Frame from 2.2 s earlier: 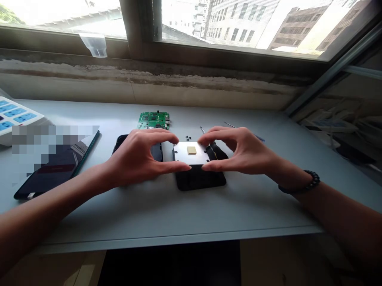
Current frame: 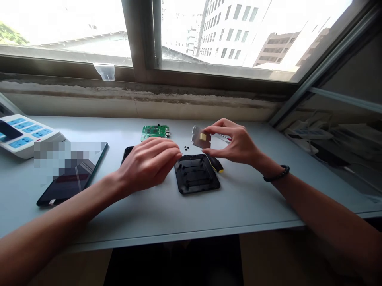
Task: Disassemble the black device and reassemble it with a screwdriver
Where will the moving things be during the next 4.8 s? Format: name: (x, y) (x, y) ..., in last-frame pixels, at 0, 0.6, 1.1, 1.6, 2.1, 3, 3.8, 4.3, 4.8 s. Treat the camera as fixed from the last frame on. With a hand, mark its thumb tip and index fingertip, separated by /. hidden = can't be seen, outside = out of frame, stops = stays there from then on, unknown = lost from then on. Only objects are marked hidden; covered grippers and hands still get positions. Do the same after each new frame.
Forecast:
silver metal plate with yellow pad: (202, 138) (187, 126) (185, 131) (186, 132) stops
left hand: (181, 159)/(182, 157) (183, 196)/(175, 206) (186, 210)/(174, 216) (186, 209)/(176, 214) (186, 209)/(176, 215) (179, 185)/(173, 198) (175, 165)/(159, 185) (183, 168)/(176, 175) (162, 160)/(157, 171)
right hand: (203, 151)/(202, 136) (193, 133)/(193, 127) (191, 138)/(192, 131) (191, 139)/(192, 132) (192, 139)/(190, 131) (203, 117)/(210, 131) (206, 131)/(224, 150) (207, 128)/(223, 148) (210, 126)/(225, 145)

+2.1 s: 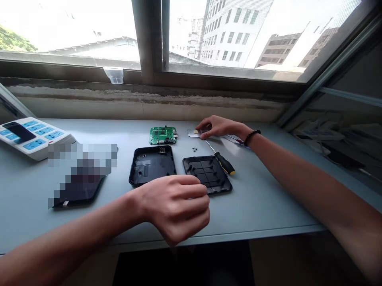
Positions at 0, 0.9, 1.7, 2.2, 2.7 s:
left hand: (202, 212)/(191, 218) (194, 187)/(188, 200) (189, 166)/(173, 187) (196, 169)/(188, 176) (174, 161)/(169, 172)
right hand: (199, 140)/(197, 132) (212, 118)/(218, 132) (217, 132)/(234, 152) (218, 129)/(234, 149) (219, 127)/(235, 146)

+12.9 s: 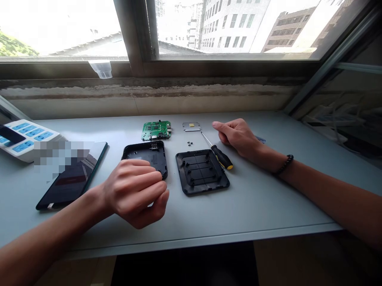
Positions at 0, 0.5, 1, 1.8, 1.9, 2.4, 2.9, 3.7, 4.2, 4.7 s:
left hand: (162, 189)/(153, 204) (163, 190)/(153, 205) (162, 189)/(154, 204) (161, 191)/(153, 206) (161, 192)/(150, 206) (161, 190)/(153, 206) (161, 190)/(152, 205) (164, 196)/(153, 213) stops
right hand: (212, 124)/(227, 143) (211, 124)/(227, 143) (211, 124)/(226, 142) (211, 123)/(227, 142) (211, 123)/(227, 142) (214, 122)/(228, 142) (213, 122)/(227, 140) (193, 127)/(195, 120) (189, 136)/(192, 129) (190, 133)/(191, 122)

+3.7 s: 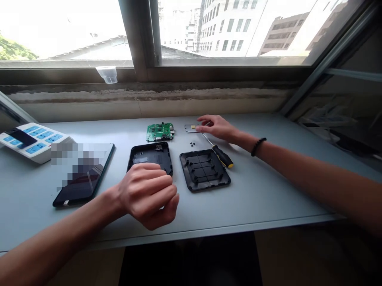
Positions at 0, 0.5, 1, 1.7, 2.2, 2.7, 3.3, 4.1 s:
silver metal plate with yellow pad: (192, 128) (193, 130) (195, 126) (212, 122) (209, 140) (209, 147) (206, 148) (209, 157)
left hand: (173, 192)/(163, 207) (175, 191)/(162, 207) (175, 192)/(162, 208) (173, 189)/(165, 205) (186, 145)/(177, 162) (200, 150)/(192, 162) (200, 154)/(194, 164) (202, 157)/(202, 169)
right hand: (195, 129)/(197, 122) (191, 138)/(193, 131) (192, 135)/(193, 125) (208, 135)/(202, 123) (200, 155)/(193, 135) (198, 163)/(191, 140) (202, 165)/(194, 143) (202, 170)/(197, 147)

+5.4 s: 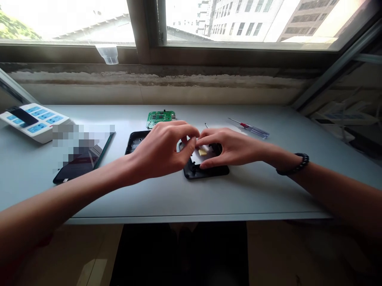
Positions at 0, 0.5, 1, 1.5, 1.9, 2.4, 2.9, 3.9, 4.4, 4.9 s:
black and yellow screwdriver: (221, 143) (221, 143) (221, 143) (221, 143) (221, 143) (221, 143) (224, 148) (235, 123) (233, 115) (233, 119)
small black screw: (192, 132) (192, 132) (192, 132) (192, 132) (192, 132) (192, 132) (192, 132) (196, 128) (193, 128) (189, 125)
left hand: (194, 141)/(199, 144) (183, 152)/(191, 154) (179, 155)/(188, 158) (182, 159)/(194, 165) (183, 153)/(188, 159) (199, 177)/(206, 161) (186, 139)/(191, 139) (198, 129)/(196, 132) (200, 127)/(193, 132) (194, 121)/(191, 131)
right hand: (200, 169)/(195, 154) (200, 171)/(194, 153) (202, 172)/(196, 153) (203, 169)/(195, 149) (208, 148)/(203, 141) (220, 123)/(226, 131) (216, 146)/(237, 147) (227, 121)/(235, 130) (235, 117)/(231, 122) (232, 111)/(253, 124)

